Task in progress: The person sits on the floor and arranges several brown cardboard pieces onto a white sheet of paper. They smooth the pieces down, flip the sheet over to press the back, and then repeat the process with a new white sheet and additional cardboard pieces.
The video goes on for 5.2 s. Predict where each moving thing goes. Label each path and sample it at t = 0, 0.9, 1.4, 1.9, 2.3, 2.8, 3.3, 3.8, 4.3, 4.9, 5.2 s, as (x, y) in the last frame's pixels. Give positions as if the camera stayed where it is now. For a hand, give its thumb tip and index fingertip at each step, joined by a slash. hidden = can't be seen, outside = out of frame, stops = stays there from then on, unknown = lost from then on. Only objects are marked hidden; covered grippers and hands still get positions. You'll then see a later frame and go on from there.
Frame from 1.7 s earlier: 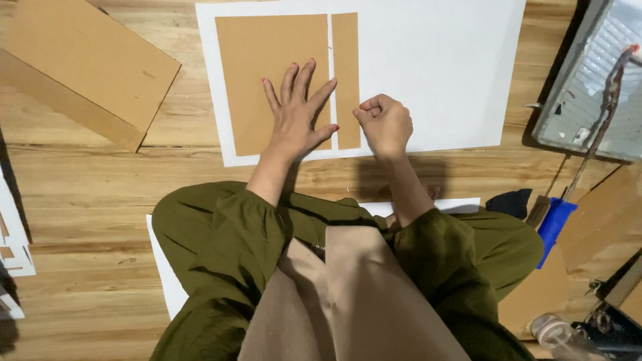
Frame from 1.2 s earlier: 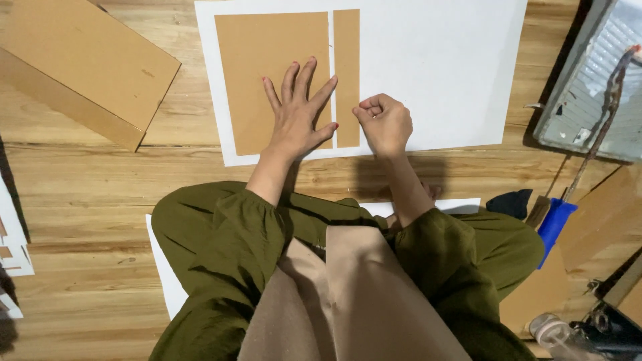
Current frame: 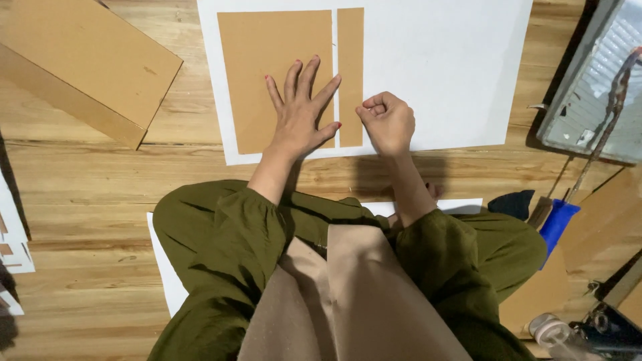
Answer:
narrow brown cardboard strip: (68, 94) (68, 94) (68, 94) (90, 69) (104, 57) (106, 46) (267, 206) (314, 240) (327, 133) (336, 104) (280, 84)
paint roller with blue handle: (594, 154) (594, 154) (594, 154) (594, 154) (594, 154) (594, 154) (594, 154) (594, 154) (632, 105) outside (490, 191)
left hand: (337, 127)/(339, 77) (344, 144)/(341, 81) (106, 122)/(66, 108) (110, 135)/(111, 125) (112, 141)/(112, 126) (134, 147)/(126, 129) (201, 207)/(281, 241) (321, 260)/(345, 253) (342, 177)/(358, 156) (333, 174)/(364, 149) (234, 216)/(301, 157)
right hand: (361, 111)/(365, 110) (361, 116)/(365, 102) (193, 148)/(187, 133) (135, 131)/(133, 117) (145, 126)/(141, 121) (169, 129)/(171, 114) (374, 234)/(362, 227) (449, 272)/(433, 271) (567, 171)/(610, 162) outside outside/(544, 353)

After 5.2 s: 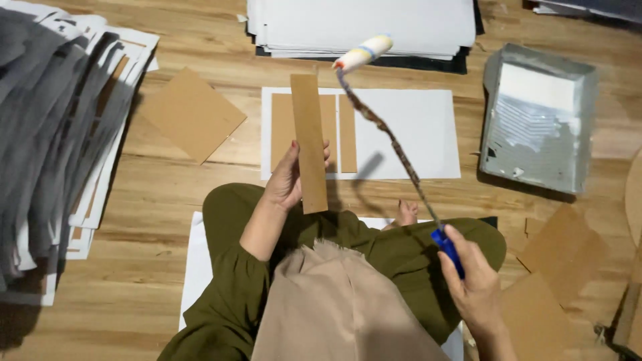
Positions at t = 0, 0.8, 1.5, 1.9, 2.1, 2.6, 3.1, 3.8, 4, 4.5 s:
narrow brown cardboard strip: (309, 142) (284, 144) (296, 154) (337, 161) (349, 171) (356, 153) (358, 140) stops
paint roller with blue handle: (397, 150) (353, 160) (478, 150) (526, 178) (521, 191) (506, 185) stops
left hand: (294, 143)/(318, 140) (267, 147)/(296, 143) (281, 162)/(302, 152) (329, 185)/(331, 155) (339, 182)/(352, 162) (357, 162)/(367, 156) (354, 149)/(382, 141) (356, 181)/(354, 154) stops
right hand: (441, 258)/(449, 227) (407, 262)/(410, 240) (474, 229)/(505, 205) (512, 230)/(531, 225) (502, 232)/(521, 244) (382, 172)/(382, 170) (378, 164)/(377, 165) (371, 170)/(369, 171) stops

